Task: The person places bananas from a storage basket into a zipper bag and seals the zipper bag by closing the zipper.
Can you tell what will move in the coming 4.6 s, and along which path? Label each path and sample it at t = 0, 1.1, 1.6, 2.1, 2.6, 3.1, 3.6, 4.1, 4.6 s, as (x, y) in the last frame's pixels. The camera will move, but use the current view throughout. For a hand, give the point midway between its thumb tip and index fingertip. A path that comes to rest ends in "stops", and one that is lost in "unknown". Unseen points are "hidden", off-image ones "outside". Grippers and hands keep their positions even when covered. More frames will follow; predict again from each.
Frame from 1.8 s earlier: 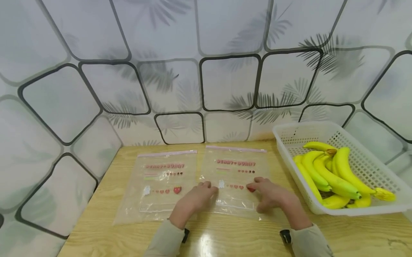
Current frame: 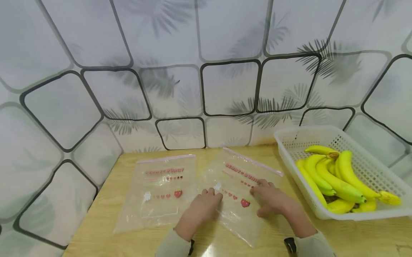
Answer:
clear zipper bag with pink zipper and red print: (239, 191) (235, 191) (236, 190) (235, 191) (235, 189) stops
left hand: (217, 207) (224, 217) (219, 214) (214, 212) (215, 209) (213, 209) (208, 205) (208, 205) (224, 196)
right hand: (255, 204) (258, 203) (257, 203) (260, 204) (260, 205) (259, 209) (254, 206) (256, 202) (270, 185)

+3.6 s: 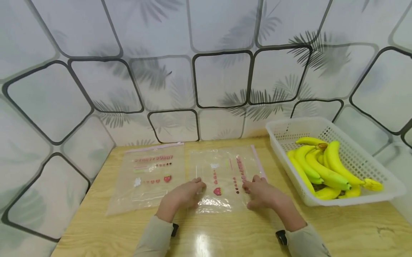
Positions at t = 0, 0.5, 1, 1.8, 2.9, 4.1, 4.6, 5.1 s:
clear zipper bag with pink zipper and red print: (224, 178) (224, 178) (227, 179) (225, 178) (223, 178) (219, 177) (230, 170) (222, 160)
left hand: (202, 196) (202, 197) (217, 188) (263, 176) (255, 173) (248, 171) (262, 161) (261, 153)
right hand: (246, 197) (248, 192) (261, 176) (273, 182) (266, 171) (257, 170) (267, 161) (259, 163)

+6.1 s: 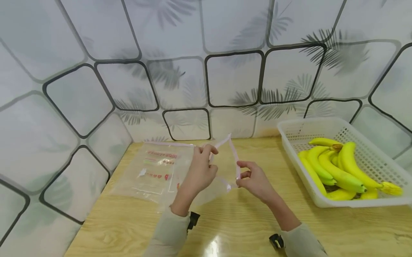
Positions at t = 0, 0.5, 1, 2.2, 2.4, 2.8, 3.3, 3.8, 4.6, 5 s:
right hand: (237, 171) (237, 172) (239, 171) (246, 174) (257, 166) (309, 136) (339, 147) (340, 151) (342, 160) (347, 157)

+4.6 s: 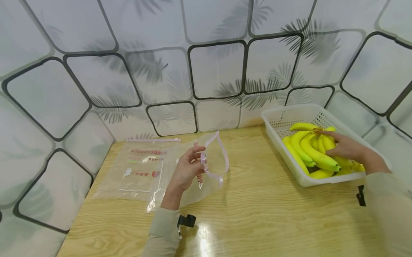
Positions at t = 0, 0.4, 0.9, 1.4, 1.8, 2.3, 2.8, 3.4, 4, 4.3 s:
small bunch of yellow bananas: (333, 148) (332, 145) (324, 135) (307, 129) (284, 133) (256, 142) (235, 151) (229, 158) (226, 158) (225, 158)
right hand: (321, 143) (325, 141) (318, 133) (304, 129) (284, 134) (256, 145) (237, 155) (231, 160) (228, 160) (227, 162)

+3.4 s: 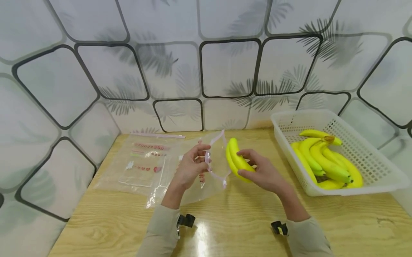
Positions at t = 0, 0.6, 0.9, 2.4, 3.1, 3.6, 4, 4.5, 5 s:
small bunch of yellow bananas: (237, 161) (234, 161) (232, 161) (232, 162) (228, 168) (227, 167) (226, 166) (223, 178) (222, 177)
right hand: (238, 163) (234, 163) (233, 164) (233, 167) (232, 175) (232, 171) (232, 168) (236, 169) (240, 170)

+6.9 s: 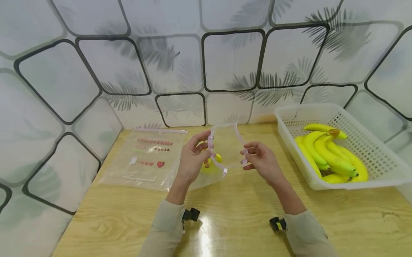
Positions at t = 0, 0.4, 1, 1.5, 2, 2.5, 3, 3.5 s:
clear zipper bag with pink zipper and red print: (207, 161) (205, 158) (175, 144) (176, 152) (193, 161) (196, 164) stops
small bunch of yellow bananas: (210, 160) (203, 158) (176, 146) (165, 159) (170, 159) (177, 165) stops
left hand: (211, 142) (209, 131) (172, 98) (184, 113) (211, 138) (217, 152) stops
right hand: (244, 151) (242, 144) (217, 111) (215, 124) (229, 146) (235, 157) (264, 145) (310, 125)

